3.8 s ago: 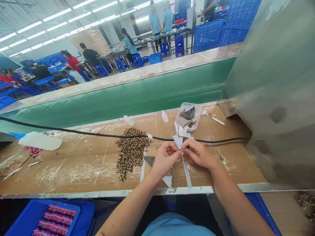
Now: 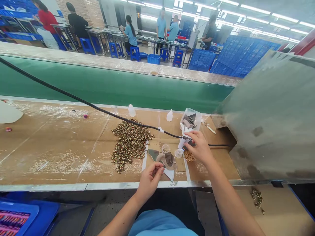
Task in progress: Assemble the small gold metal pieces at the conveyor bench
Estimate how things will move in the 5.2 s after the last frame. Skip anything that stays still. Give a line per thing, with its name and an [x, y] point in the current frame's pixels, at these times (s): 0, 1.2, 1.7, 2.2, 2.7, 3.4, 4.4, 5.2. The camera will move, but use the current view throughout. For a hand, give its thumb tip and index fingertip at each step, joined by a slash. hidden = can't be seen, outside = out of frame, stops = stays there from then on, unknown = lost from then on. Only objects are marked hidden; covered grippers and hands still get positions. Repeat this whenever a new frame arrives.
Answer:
camouflage cloth with white backing and striped edge: [186, 142] [190, 129] [189, 131] stops
left hand: [164, 170]/[163, 168] [163, 170]/[164, 171] [163, 170]/[164, 170] [164, 170]/[165, 170] [164, 170]/[165, 170] [164, 170]/[165, 170] [164, 170]/[164, 170] [173, 169]/[170, 171]
right hand: [185, 142]/[183, 137] [192, 113]/[193, 113] [197, 124]/[199, 123] [190, 153]/[185, 146] [187, 161]/[180, 152] [201, 158]/[200, 158] [200, 157]/[198, 161] [174, 170]/[171, 170]

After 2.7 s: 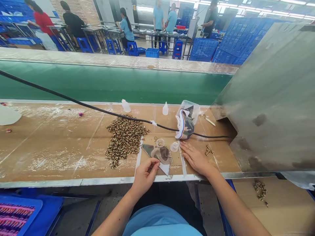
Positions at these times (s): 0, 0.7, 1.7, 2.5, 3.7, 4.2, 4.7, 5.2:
small gold metal piece: hidden hidden hidden [164, 163] [164, 163] [165, 162] [163, 163] [125, 157]
left hand: [158, 165]/[159, 165] [158, 164]/[159, 164] [158, 165]/[159, 165] [166, 163]/[165, 165] [165, 162]/[165, 164] [166, 162]/[166, 163] [161, 165]/[164, 165] [122, 161]/[126, 159]
right hand: [183, 154]/[177, 146] [198, 152]/[197, 152] [197, 151]/[196, 154] [168, 164]/[166, 165] [168, 164]/[165, 165] [168, 163]/[165, 164] [169, 162]/[168, 162] [169, 161]/[169, 161]

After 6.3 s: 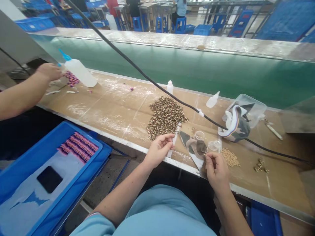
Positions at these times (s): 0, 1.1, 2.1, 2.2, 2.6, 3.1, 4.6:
left hand: [174, 143]/[174, 139] [202, 155]/[196, 153] [200, 155]/[198, 154] [200, 155]/[198, 154] [201, 156]/[197, 154] stops
right hand: [207, 157]/[206, 157] [226, 147]/[224, 150] [222, 141]/[222, 146] [222, 141]/[221, 147] [224, 142]/[224, 147] [225, 145]/[225, 149] [209, 155]/[207, 158]

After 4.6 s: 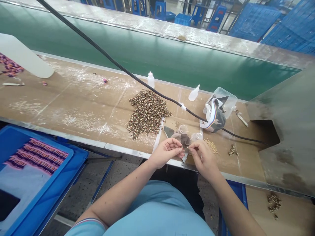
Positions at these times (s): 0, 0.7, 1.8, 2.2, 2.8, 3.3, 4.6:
camouflage cloth with white backing and striped edge: [214, 115] [214, 115] [214, 115] [214, 115] [214, 115] [214, 115] [222, 116]
small gold metal piece: [183, 148] [183, 149] [186, 155] [186, 156] [187, 156] [193, 146] [218, 118]
left hand: [186, 149]/[180, 147] [186, 150]/[180, 148] [186, 158]/[181, 156] [184, 158]/[182, 159] [184, 158]/[183, 158] [188, 149]/[189, 149] [214, 119]/[218, 121]
right hand: [192, 148]/[191, 151] [188, 149]/[187, 152] [191, 157]/[188, 157] [191, 160]/[187, 158] [191, 159]/[188, 158] [230, 125]/[229, 124] [228, 117]/[221, 116]

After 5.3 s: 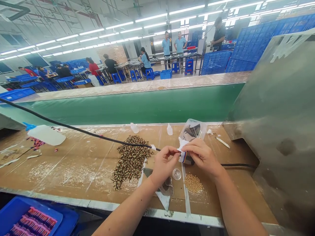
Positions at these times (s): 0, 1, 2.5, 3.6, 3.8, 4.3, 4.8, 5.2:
camouflage cloth with white backing and striped edge: [186, 151] [186, 152] [189, 145] stops
small gold metal piece: [179, 153] [178, 152] [176, 190] [163, 206] [163, 207] [164, 205] [164, 191] [165, 192]
left hand: [178, 154]/[178, 153] [179, 152]/[174, 151] [180, 196]/[173, 188] [165, 208]/[163, 206] [166, 209]/[164, 207] [166, 207]/[166, 206] [165, 194]/[166, 194] [165, 195]/[166, 194]
right hand: [189, 150]/[182, 151] [192, 147]/[183, 149] [178, 193]/[174, 192] [198, 193]/[199, 195] [197, 192]/[198, 195] [192, 196]/[194, 198] [167, 195]/[166, 196] [169, 195]/[167, 196]

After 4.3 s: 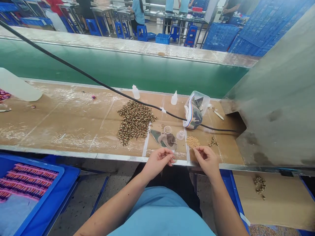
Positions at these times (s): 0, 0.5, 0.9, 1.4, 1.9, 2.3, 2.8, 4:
small gold metal piece: [173, 154] [172, 146] [172, 147] stops
left hand: [176, 155]/[174, 156] [175, 147]/[173, 148] [174, 148]/[173, 148] [173, 148]/[173, 148] [173, 148]/[172, 148] [174, 148]/[168, 145] [172, 151]/[169, 147] [171, 151]/[170, 146]
right hand: [195, 149]/[194, 151] [175, 148]/[173, 149] stops

